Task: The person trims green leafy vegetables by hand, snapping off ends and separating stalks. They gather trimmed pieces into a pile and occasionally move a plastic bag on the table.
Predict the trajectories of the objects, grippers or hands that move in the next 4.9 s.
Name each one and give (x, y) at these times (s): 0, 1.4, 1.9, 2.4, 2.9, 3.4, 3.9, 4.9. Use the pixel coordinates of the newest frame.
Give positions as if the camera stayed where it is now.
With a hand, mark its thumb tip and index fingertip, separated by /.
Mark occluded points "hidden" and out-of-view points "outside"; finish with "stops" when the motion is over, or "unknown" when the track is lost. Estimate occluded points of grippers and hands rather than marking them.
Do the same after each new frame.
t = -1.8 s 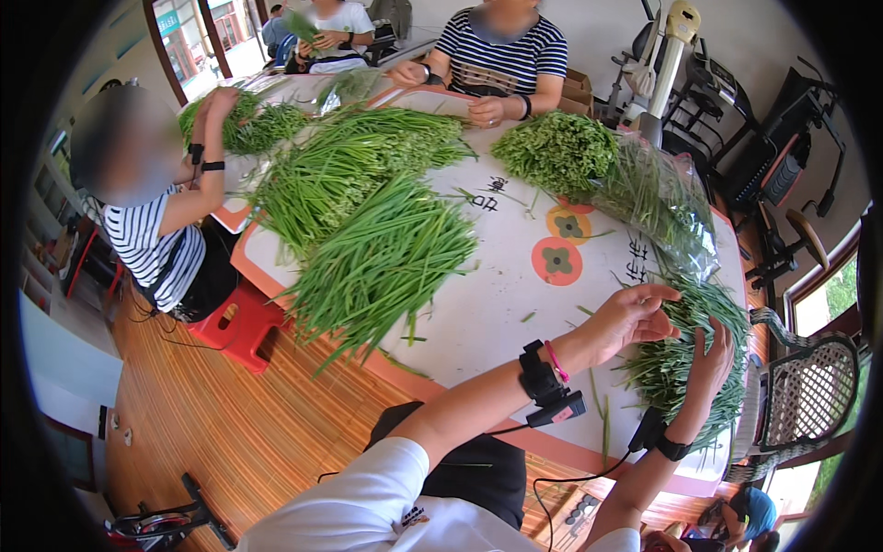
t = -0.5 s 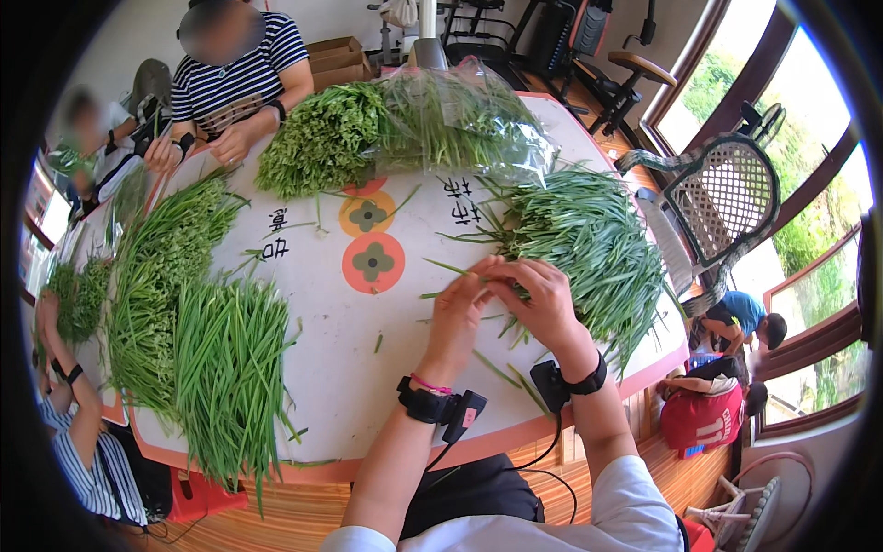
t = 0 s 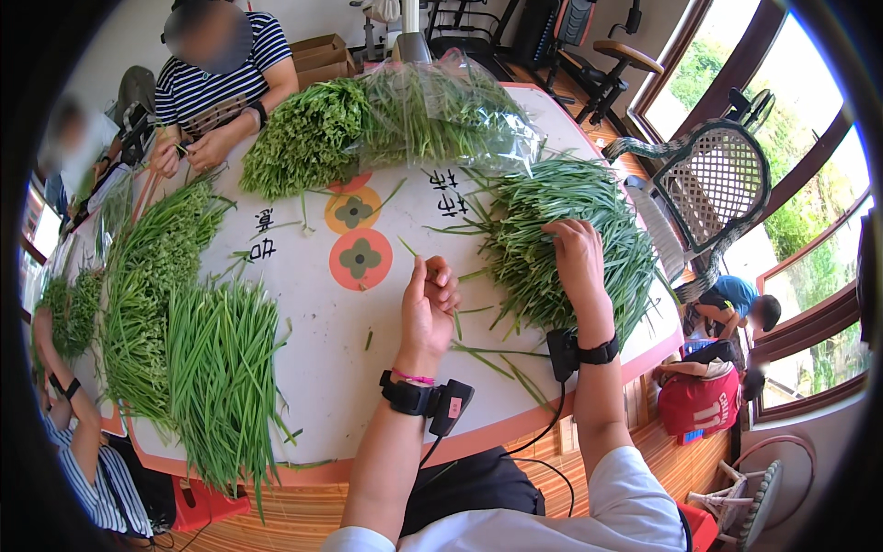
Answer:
small bunch of green stalks: (430, 273) (422, 290) (402, 288) (425, 291) (434, 294) (423, 285) (416, 297) (430, 299)
left hand: (422, 259)/(437, 263) (420, 249)/(445, 251) (376, 252)/(400, 243) (414, 248)/(432, 264) (455, 261)/(468, 271) (444, 259)/(443, 267) (405, 252)/(407, 258) (414, 253)/(431, 276)
right hand: (555, 236)/(548, 225) (475, 303)/(485, 293) (482, 316)/(491, 309) (470, 286)/(470, 273) (486, 262)/(472, 258) (477, 276)/(474, 271) (486, 340)/(499, 338) (552, 262)/(545, 254)

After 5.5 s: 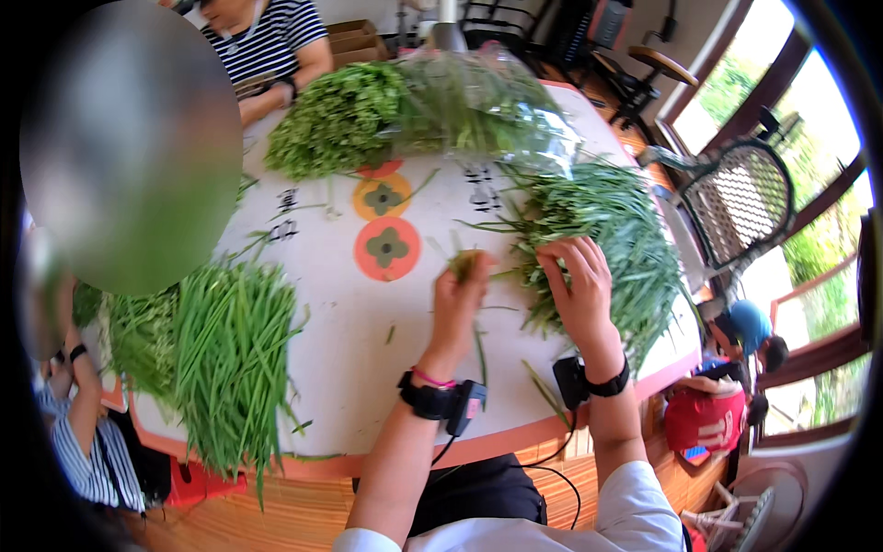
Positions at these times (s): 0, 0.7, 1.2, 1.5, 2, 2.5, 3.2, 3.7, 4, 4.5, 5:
small bunch of green stalks: (469, 290) (464, 296) (486, 295) (501, 296) (491, 297) (479, 295) (484, 307) (477, 304) stops
left hand: (482, 257)/(493, 265) (455, 245)/(474, 260) (501, 261)/(520, 253) (519, 269)/(532, 286) (519, 266)/(528, 265) (492, 254)/(518, 262) (504, 262)/(514, 257) (477, 252)/(495, 267) (476, 245)/(495, 260) stops
right hand: (547, 257)/(548, 252) (580, 254)/(577, 245) (534, 278)/(536, 268) (532, 278)/(535, 267) (546, 262)/(547, 250) (591, 259)/(589, 252) (535, 271)/(540, 263) (499, 242)/(511, 178) (490, 171)/(491, 97) (503, 126)/(497, 86) (493, 159)/(487, 100)

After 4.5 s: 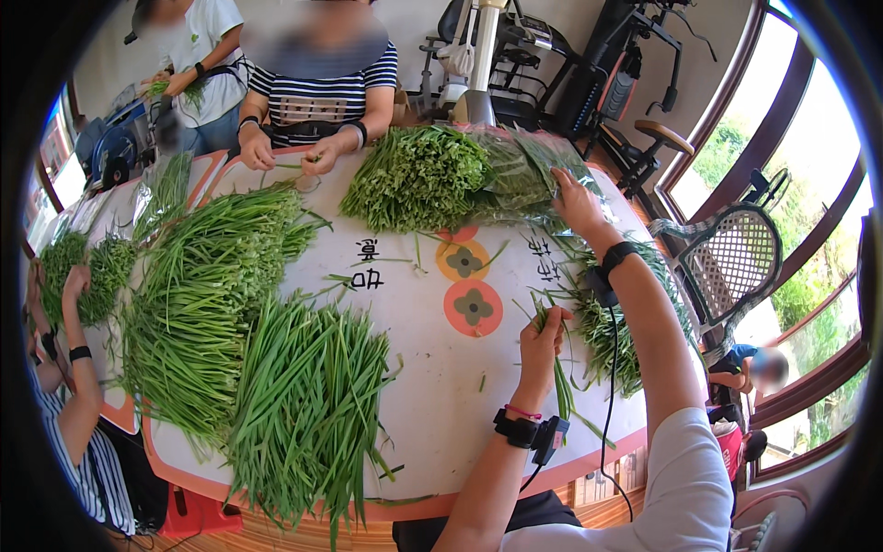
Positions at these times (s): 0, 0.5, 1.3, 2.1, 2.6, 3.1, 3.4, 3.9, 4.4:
right hand: (555, 205)/(554, 169) (543, 233)/(546, 181) (586, 210)/(603, 187) (585, 204)/(601, 201) (592, 197)/(610, 197) (544, 185)/(564, 156) (516, 237)/(495, 182) (517, 216)/(506, 177) (519, 210)/(499, 176)

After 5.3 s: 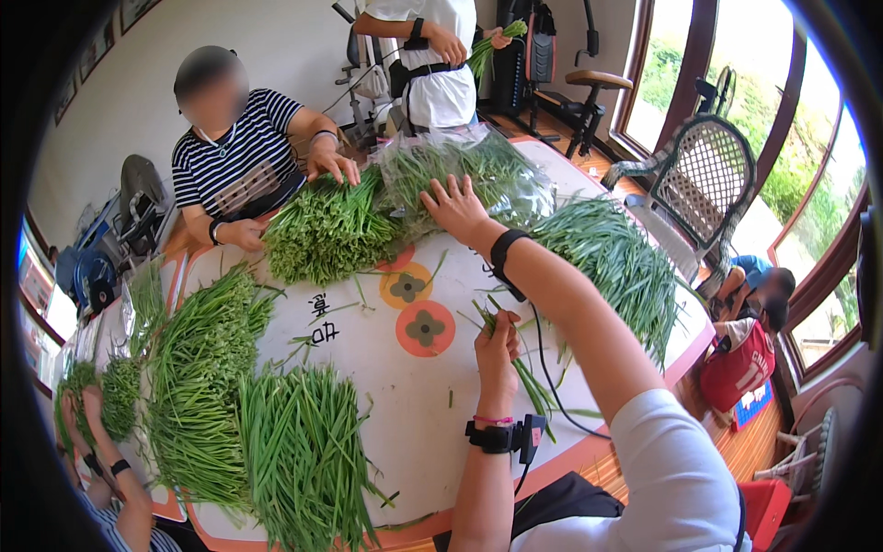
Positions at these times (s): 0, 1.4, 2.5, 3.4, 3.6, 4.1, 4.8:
clear plastic bag of greens: (462, 177) (463, 188) (451, 181) (446, 171) (438, 172) (437, 174) (439, 183)
left hand: (502, 307)/(515, 320) (498, 308)/(512, 319) (518, 317)/(532, 331) (532, 313)/(544, 327) (526, 312)/(539, 326) (523, 311)/(538, 324) (513, 309)/(527, 322)
right hand: (446, 212)/(424, 189) (607, 289)/(602, 276) (509, 170)/(533, 180) (501, 162)/(504, 161) (487, 167)/(493, 156) (491, 174)/(497, 171) (494, 151)/(500, 161)

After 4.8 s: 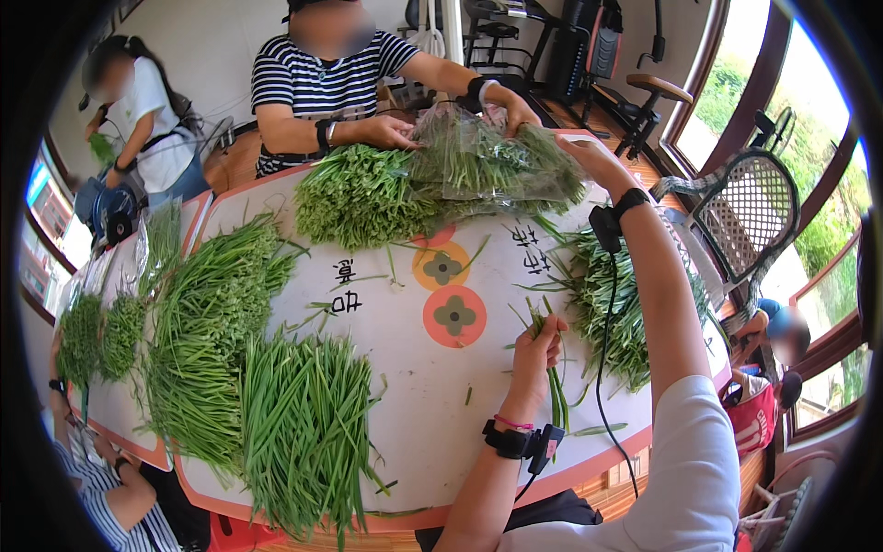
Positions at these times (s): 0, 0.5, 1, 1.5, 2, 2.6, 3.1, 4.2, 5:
clear plastic bag of greens: (497, 163) (120, 299) stops
left hand: (552, 313)/(563, 329) (540, 309)/(550, 324) (538, 307)/(550, 322) (532, 302)/(543, 317) (524, 306)/(537, 319) (540, 307)/(558, 302) (542, 308)/(557, 321) (516, 307)/(539, 326) (517, 304)/(538, 324)
right hand: (556, 140)/(559, 150) (582, 140)/(593, 145) (647, 239)/(648, 226) (662, 318)/(663, 303) (620, 272)/(617, 256) (628, 272)/(615, 262) (552, 306)/(551, 294) (610, 289)/(597, 279) (608, 287)/(610, 284)

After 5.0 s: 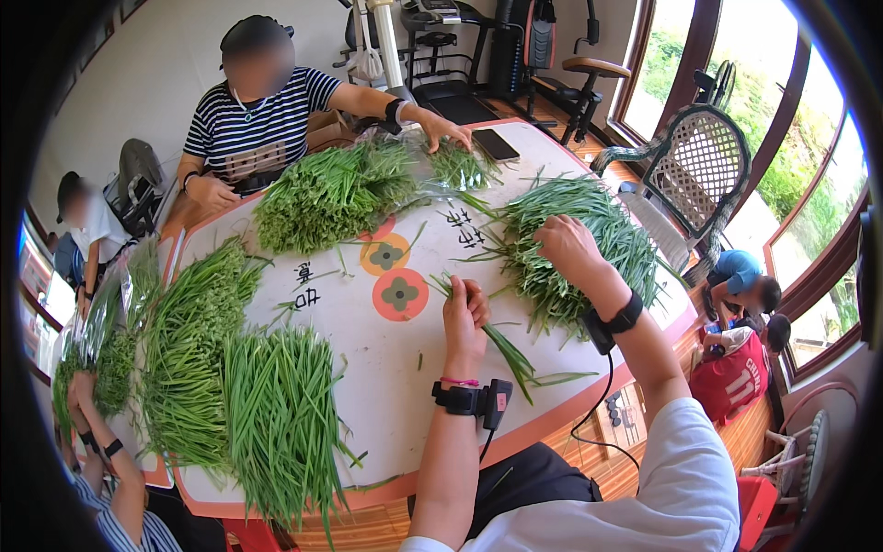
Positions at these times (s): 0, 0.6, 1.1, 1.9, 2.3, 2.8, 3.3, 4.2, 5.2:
right hand: (542, 249)/(543, 246) (526, 273)/(527, 266) (567, 252)/(554, 244) (547, 234)/(543, 232) (487, 279)/(483, 273) (519, 261)/(518, 252) (556, 250)/(550, 241) (542, 247)/(531, 241) (526, 248)/(525, 240)

